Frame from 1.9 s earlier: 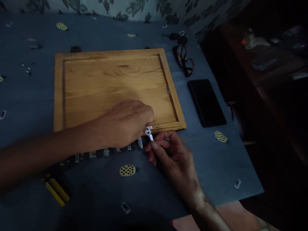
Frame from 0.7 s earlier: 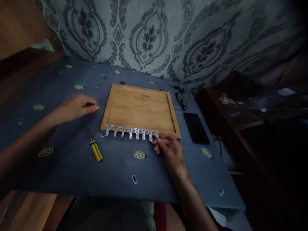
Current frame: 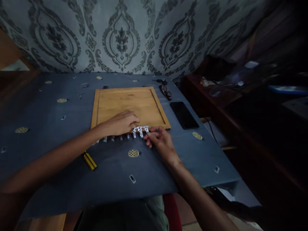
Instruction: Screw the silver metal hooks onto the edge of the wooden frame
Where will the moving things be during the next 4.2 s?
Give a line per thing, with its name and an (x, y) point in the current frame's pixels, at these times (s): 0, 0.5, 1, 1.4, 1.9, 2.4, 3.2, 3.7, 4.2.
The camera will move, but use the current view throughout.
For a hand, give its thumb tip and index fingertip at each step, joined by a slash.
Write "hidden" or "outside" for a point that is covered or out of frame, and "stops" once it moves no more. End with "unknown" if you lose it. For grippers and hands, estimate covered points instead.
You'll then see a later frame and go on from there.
silver metal hook rail: (123, 136) (123, 136) (123, 137) (141, 130) (128, 131) (123, 133) stops
left hand: (135, 124)/(136, 129) (135, 126)/(138, 131) (136, 126)/(137, 131) (146, 137)/(137, 131) (117, 118)/(118, 118) (76, 112)/(71, 105) (82, 100)/(79, 96) (83, 100)/(80, 96) (84, 99)/(82, 95)

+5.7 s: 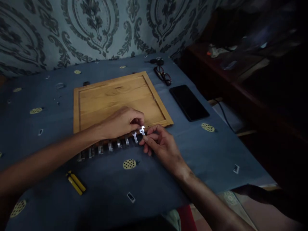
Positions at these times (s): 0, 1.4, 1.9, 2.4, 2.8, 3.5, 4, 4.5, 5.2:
yellow and black screwdriver: (75, 182) (75, 182) (75, 182) (78, 183) (61, 187) (135, 107) (139, 110) stops
silver metal hook rail: (115, 144) (115, 145) (113, 141) (112, 143) (112, 145) (116, 148) (126, 145) (126, 145) (118, 147)
left hand: (137, 126)/(140, 129) (140, 127)/(137, 132) (122, 122)/(126, 122) (58, 188)/(83, 177) (54, 199)/(68, 181) (134, 113)/(139, 90) (137, 116)/(144, 94) (139, 117)/(145, 96) (138, 118)/(148, 98)
right hand: (140, 135)/(148, 135) (141, 135)/(148, 135) (141, 136)/(148, 135) (136, 141)/(147, 136) (135, 143)/(146, 137) (138, 140)/(148, 136) stops

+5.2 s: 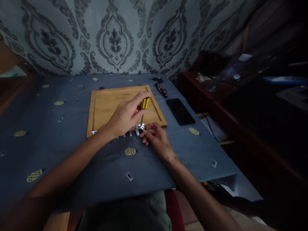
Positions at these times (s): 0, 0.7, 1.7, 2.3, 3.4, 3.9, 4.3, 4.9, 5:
left hand: (144, 110)/(152, 98) (142, 111)/(151, 97) (143, 111)/(153, 98) (144, 111)/(152, 98) (148, 110)/(151, 103) (145, 108)/(150, 101) (150, 106)/(154, 102) stops

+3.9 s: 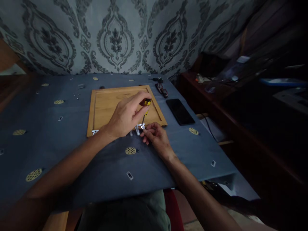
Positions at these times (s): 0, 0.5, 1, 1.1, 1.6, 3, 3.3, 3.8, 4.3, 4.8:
silver metal hook rail: (131, 133) (124, 135) (125, 135) (125, 135) (124, 134) (132, 134) (125, 134) stops
left hand: (147, 107)/(151, 101) (151, 106)/(155, 102) (151, 105)/(154, 103) (151, 104)/(155, 103) (149, 104)/(157, 101) (153, 108)/(158, 102) (147, 105)/(155, 99) (148, 106)/(156, 101) stops

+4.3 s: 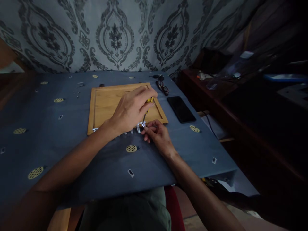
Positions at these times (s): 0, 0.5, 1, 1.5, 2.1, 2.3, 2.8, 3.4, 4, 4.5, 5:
yellow and black screwdriver: (149, 103) (149, 106) (149, 106) (148, 106) (147, 107) (147, 107) (152, 100) (145, 108) (102, 117) (103, 119) (103, 120)
silver metal hook rail: (125, 133) (125, 133) (125, 133) (124, 133) (121, 132) (121, 131) (126, 133) (123, 130) (134, 127) stops
left hand: (150, 103)/(157, 98) (151, 102)/(158, 97) (153, 102)/(155, 98) (151, 102)/(155, 98) (150, 103)/(153, 100) (149, 102)/(152, 98) (156, 100)/(160, 102) (155, 87)/(159, 96) (134, 135)/(129, 125) (133, 135)/(128, 129) (133, 134)/(128, 128)

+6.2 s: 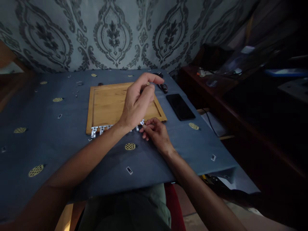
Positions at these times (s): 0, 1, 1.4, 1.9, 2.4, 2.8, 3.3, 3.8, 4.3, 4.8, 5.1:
yellow and black screwdriver: hidden (142, 116) (142, 116) (143, 117) (143, 115) (144, 110) (143, 117) (142, 112) (141, 111) (140, 111) (146, 94)
silver metal hook rail: (106, 129) (107, 128) (104, 129) (127, 129) (124, 128) (119, 127) (119, 128) (119, 127) (123, 130) (121, 127) (122, 130)
left hand: (152, 84)/(161, 85) (147, 87)/(152, 89) (154, 94)/(156, 90) (153, 93)/(158, 87) (161, 90)/(164, 89) (162, 98)/(146, 102) (154, 104)/(149, 104) (145, 102)/(143, 105) (157, 91)/(157, 97) (149, 88)/(155, 90) (150, 94)/(157, 96)

